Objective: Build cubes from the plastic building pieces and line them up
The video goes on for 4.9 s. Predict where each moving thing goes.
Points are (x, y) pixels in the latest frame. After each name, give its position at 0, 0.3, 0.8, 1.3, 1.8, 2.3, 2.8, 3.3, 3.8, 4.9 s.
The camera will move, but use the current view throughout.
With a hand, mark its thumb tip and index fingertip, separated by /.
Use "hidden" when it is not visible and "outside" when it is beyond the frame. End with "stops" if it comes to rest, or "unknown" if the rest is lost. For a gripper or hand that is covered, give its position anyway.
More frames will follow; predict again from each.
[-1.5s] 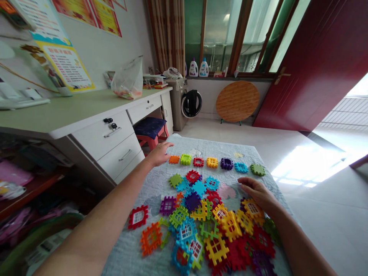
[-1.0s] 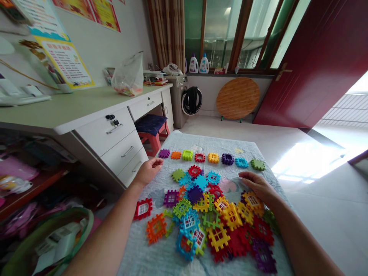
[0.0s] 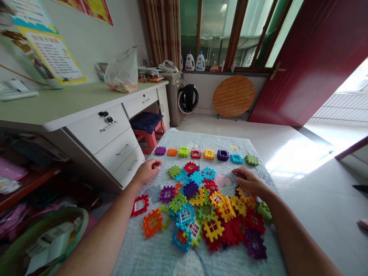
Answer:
solid dark purple piece: (190, 189) (190, 189) (190, 189) (190, 189) (190, 189) (193, 188) (191, 179) stops
left hand: (159, 167)/(161, 164) (160, 167)/(162, 164) (161, 169)/(162, 165) (162, 171)/(164, 166) (164, 170)/(166, 164) (195, 200)/(195, 188) (189, 182)/(195, 170) (177, 176)/(180, 169) (174, 178)/(180, 170) (192, 194)/(198, 181)
right hand: (235, 179)/(232, 173) (235, 179)/(232, 173) (234, 179)/(232, 173) (234, 178)/(232, 173) (234, 177)/(232, 173) (234, 178)/(231, 173) (235, 178)/(232, 173) (234, 177)/(230, 172) (238, 185)/(231, 180) (242, 211)/(234, 183)

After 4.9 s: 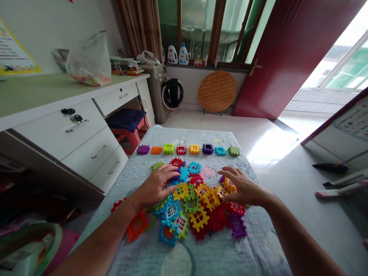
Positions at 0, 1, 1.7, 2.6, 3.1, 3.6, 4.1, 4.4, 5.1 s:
light blue frame piece: (194, 167) (194, 167) (194, 167) (194, 167) (194, 167) (194, 167) (192, 162) (188, 165) (209, 162)
red frame piece: (196, 179) (196, 179) (196, 179) (196, 179) (192, 170) stops
yellow piece with white window: (202, 190) (198, 183) (200, 181) (201, 182) (201, 187) stops
blue piece with white window: (171, 211) (174, 191) (164, 210) stops
yellow cross-window piece: (199, 219) (196, 196) (194, 201) stops
left hand: (177, 190)/(183, 176) (188, 216)/(196, 205) (184, 169)/(183, 162) (160, 169)/(160, 166) (157, 171)/(158, 169) stops
right hand: (225, 199)/(218, 174) (204, 210)/(200, 187) (204, 211)/(198, 196) (198, 180)/(196, 180) (196, 177)/(197, 172) (203, 163)/(198, 162) (200, 169)/(199, 167) (198, 168)/(196, 162) (212, 167)/(210, 160)

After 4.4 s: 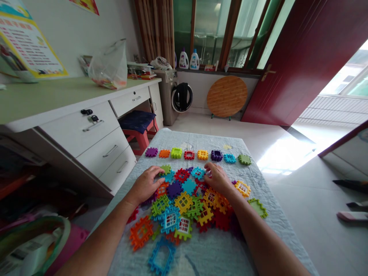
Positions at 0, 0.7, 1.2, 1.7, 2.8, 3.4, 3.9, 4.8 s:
light blue frame piece: (198, 173) (219, 171) stops
red frame piece: (201, 183) (201, 183) (201, 183) (200, 178) (188, 152) stops
red frame piece: hidden (214, 183) (211, 182) (202, 181) (188, 154) (188, 155) hidden hidden
right hand: (206, 176)/(204, 169) (221, 175)/(219, 168) (212, 189)/(212, 182) (199, 183)/(200, 175) (187, 158)/(190, 153) (187, 160)/(189, 149) (233, 182)/(229, 181) (233, 203)/(218, 192)

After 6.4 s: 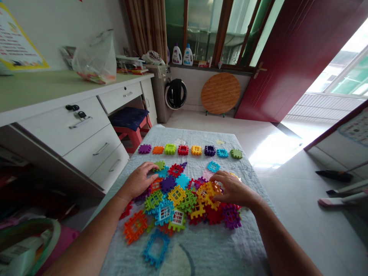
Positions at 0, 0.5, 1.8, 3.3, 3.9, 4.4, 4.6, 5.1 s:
yellow window piece: (217, 187) (214, 189) (195, 148) stops
yellow lattice piece: (212, 197) (211, 194) (195, 151) hidden hidden hidden hidden hidden
solid yellow piece: hidden hidden hidden (229, 181) (229, 179) (223, 176) (222, 178) (218, 174)
right hand: (215, 198)/(210, 184) (214, 198)/(209, 185) (193, 155)/(196, 147) (229, 176)/(230, 170) (231, 186)/(232, 186) (228, 182)/(230, 183) (223, 177)/(225, 179) (222, 177)/(218, 167)

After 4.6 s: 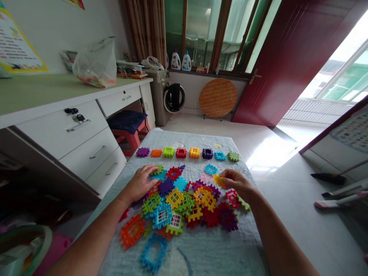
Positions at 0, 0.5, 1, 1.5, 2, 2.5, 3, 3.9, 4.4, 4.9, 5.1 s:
solid yellow piece: (219, 181) (215, 177) (224, 173) (229, 175) (229, 175) (214, 160) (194, 150) stops
right hand: (220, 179)/(222, 181) (220, 180)/(215, 170) (224, 177)/(222, 164) (226, 176)/(229, 171) (226, 177)/(229, 171) (213, 165)/(212, 155) (195, 154)/(193, 145) (194, 157)/(192, 147) (209, 174)/(206, 166) (208, 202)/(205, 191) (209, 193)/(205, 181)

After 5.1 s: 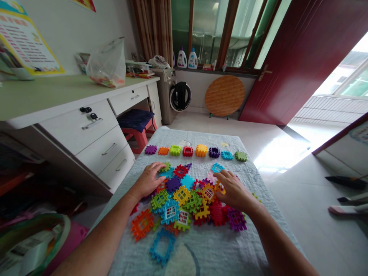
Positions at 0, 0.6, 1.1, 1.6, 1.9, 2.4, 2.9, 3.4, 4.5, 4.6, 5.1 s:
yellow piece with white window: (208, 192) (206, 189) (208, 184) (208, 188) (212, 187) (219, 183) (220, 185) (220, 185) (202, 147) stops
right hand: (217, 191)/(212, 179) (208, 196)/(202, 191) (211, 177)/(208, 179) (218, 199)/(201, 180) (215, 192)/(205, 177) (214, 188)/(218, 178) (216, 189)/(217, 183) (218, 189)/(216, 179) (204, 151)/(200, 143) stops

